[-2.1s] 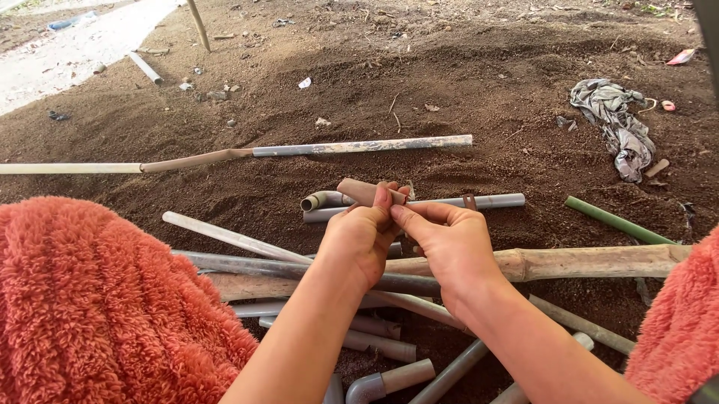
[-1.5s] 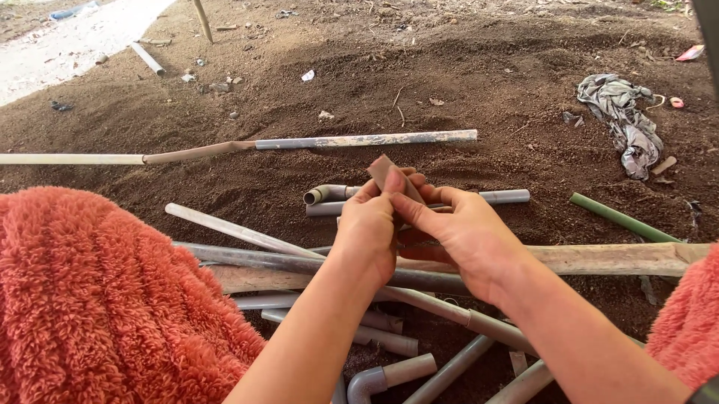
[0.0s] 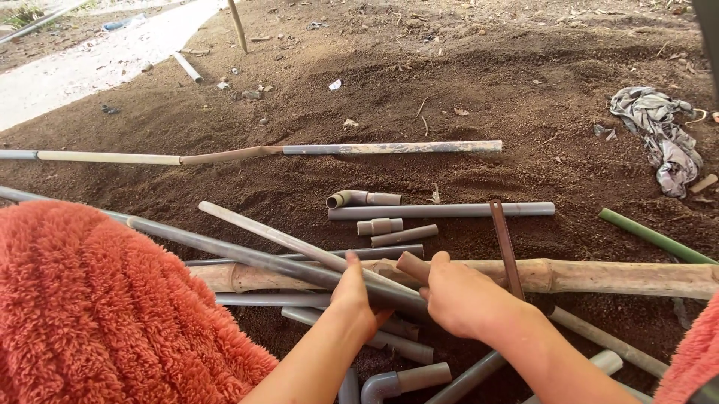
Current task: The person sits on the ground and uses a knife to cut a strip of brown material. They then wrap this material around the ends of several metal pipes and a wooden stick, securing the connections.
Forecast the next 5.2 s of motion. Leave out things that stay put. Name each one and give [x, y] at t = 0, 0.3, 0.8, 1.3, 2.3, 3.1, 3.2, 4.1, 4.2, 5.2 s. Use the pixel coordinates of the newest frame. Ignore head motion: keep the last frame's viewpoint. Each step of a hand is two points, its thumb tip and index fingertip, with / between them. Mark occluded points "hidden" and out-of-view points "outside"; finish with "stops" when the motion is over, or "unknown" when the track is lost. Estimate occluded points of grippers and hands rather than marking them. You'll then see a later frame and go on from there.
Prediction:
rolled brown sandpaper: [417, 268] [409, 245] [405, 251] [416, 256] [392, 249] [413, 270] [412, 262] [414, 245] [414, 245] [410, 239]
long dark gray pipe: [242, 254] [235, 249] [206, 200] [264, 168] [277, 175] [285, 173] [286, 172] stops
left hand: [346, 253]/[369, 275] [329, 248]/[345, 274] [316, 232]/[329, 247] [350, 227]/[350, 246] [310, 178]/[322, 178] [350, 187]/[368, 197] [351, 187]/[369, 197] [357, 181]/[371, 188] [353, 179]/[366, 186] [360, 184]/[369, 192]
right hand: [426, 290]/[444, 284] [406, 286]/[425, 289] [397, 261]/[403, 289] [411, 269]/[404, 298] [394, 239]/[378, 290] [403, 232]/[388, 274] [405, 230]/[388, 268] [397, 249]/[410, 254] [398, 253]/[413, 250] [403, 249]/[415, 254]

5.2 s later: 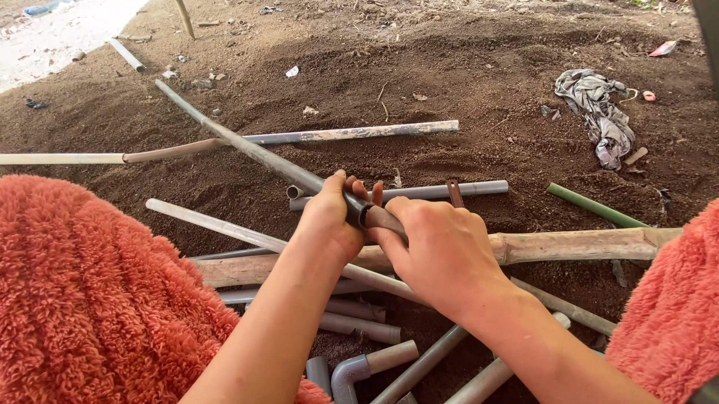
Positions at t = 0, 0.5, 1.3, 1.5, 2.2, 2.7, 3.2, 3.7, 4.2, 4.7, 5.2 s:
rolled brown sandpaper: [388, 221] [388, 215] [386, 211] [387, 204] [392, 211] [391, 218] [402, 219] [407, 222] [400, 210] [405, 222] [408, 213]
left hand: [337, 172]/[346, 180] [334, 171]/[344, 179] [337, 172]/[352, 175] [339, 172]/[353, 172] [339, 167]/[354, 168] [341, 166]/[356, 169] [345, 166]/[357, 170] [347, 171]/[359, 176] [348, 162]/[361, 168] [350, 169]/[365, 177] [351, 165]/[368, 174]
right hand: [381, 231]/[393, 235] [379, 224]/[392, 226] [381, 221]/[391, 225] [383, 213]/[388, 217] [379, 215]/[392, 214] [380, 220]/[389, 196] [375, 221]/[384, 204] [382, 220]/[383, 211] [382, 218]/[403, 201] [384, 221]/[394, 219] [385, 219]/[392, 205]

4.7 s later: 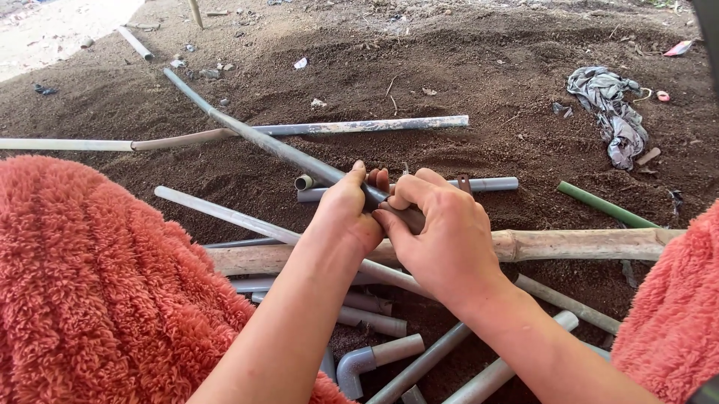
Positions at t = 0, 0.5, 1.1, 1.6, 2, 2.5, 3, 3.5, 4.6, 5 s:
rolled brown sandpaper: [409, 218] [412, 209] [420, 236] [413, 224] [400, 219] [415, 240] [416, 236] [408, 216] [419, 236] [424, 235]
left hand: [353, 165]/[368, 172] [354, 161]/[371, 170] [363, 167]/[369, 174] [365, 173]/[373, 179] stops
right hand: [388, 216]/[398, 215] [389, 214]/[396, 201] [393, 195]/[393, 216] [389, 199]/[395, 224] [401, 190]/[392, 236] [396, 199]/[396, 216] [391, 206]/[406, 216] [387, 214]/[399, 225] [398, 201]/[393, 245] [396, 209]/[398, 236]

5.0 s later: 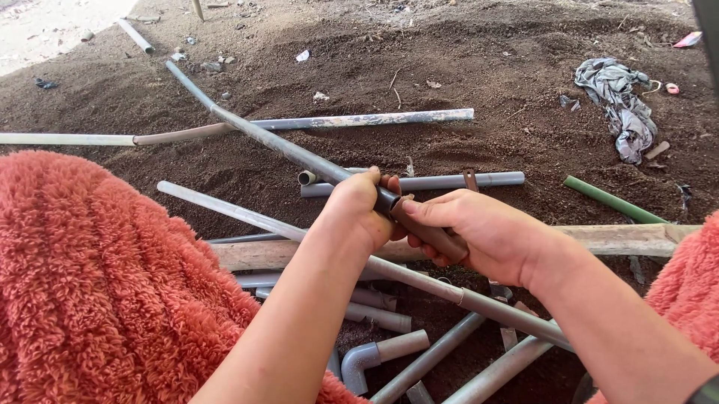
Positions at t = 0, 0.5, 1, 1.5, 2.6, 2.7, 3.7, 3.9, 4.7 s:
rolled brown sandpaper: [429, 232] [418, 232] [400, 220] [402, 212] [400, 215] [400, 214] [422, 226] [421, 225] [415, 221]
left hand: [371, 168]/[381, 177] [369, 168]/[376, 177] [366, 174]/[375, 181] [373, 173]/[379, 181] [371, 168]/[380, 176] [371, 169]/[380, 176] [364, 153]/[370, 162] [368, 162]/[374, 171] [375, 171]/[376, 177]
right hand: [401, 205]/[403, 233] [400, 205]/[399, 230] [398, 208]/[397, 241] [404, 204]/[388, 224] [402, 198]/[388, 221] [402, 200]/[388, 222] [386, 190]/[396, 186] [394, 198]/[401, 203] [402, 205]/[404, 209]

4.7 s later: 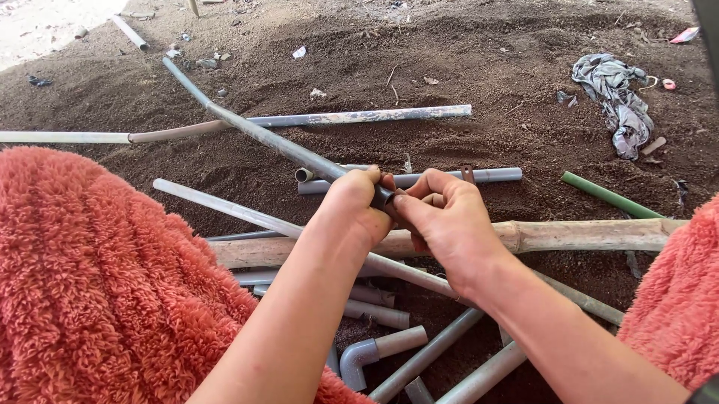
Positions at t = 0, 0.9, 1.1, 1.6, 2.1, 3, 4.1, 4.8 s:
rolled brown sandpaper: [409, 218] [390, 216] [391, 215] [392, 212] [410, 223] [397, 190] [411, 217] [415, 216]
long dark gray pipe: [274, 141] [266, 143] [266, 143] [271, 143] [272, 145] [267, 129] [267, 139] [271, 148]
left hand: [369, 168]/[370, 175] [366, 170]/[368, 178] [368, 172]/[373, 180] [372, 169]/[371, 178] [373, 170]/[362, 182] [357, 142]/[372, 151] [381, 187]/[377, 173] [382, 176]/[367, 187]
right hand: [396, 201]/[398, 206] [387, 205]/[389, 218] [394, 215]/[386, 222] [394, 200]/[401, 217] [391, 192]/[395, 210] [374, 197]/[392, 189] [399, 186]/[389, 224] [391, 201]/[403, 216]

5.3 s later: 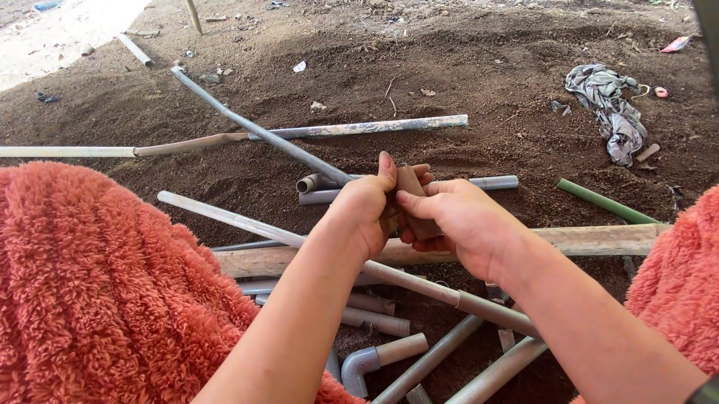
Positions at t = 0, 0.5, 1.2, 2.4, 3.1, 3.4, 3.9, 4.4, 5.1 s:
rolled brown sandpaper: [417, 203] [414, 210] [416, 210] [406, 188] [401, 198] [401, 198] [382, 203] [367, 206] [386, 208]
left hand: [389, 142]/[420, 165] [385, 161]/[406, 180] [400, 154]/[418, 180] [381, 163]/[394, 167] [372, 172]/[381, 175] [370, 166]/[381, 171] [355, 168]/[356, 185] [336, 159]/[331, 168] [373, 134]/[382, 150]
right hand: [390, 191]/[400, 209] [411, 167]/[395, 210] [403, 181]/[410, 207] [395, 194]/[406, 227] [392, 206]/[403, 213] [399, 199]/[403, 206] [377, 208]/[394, 220] [366, 212]/[373, 252] [380, 199]/[398, 247]

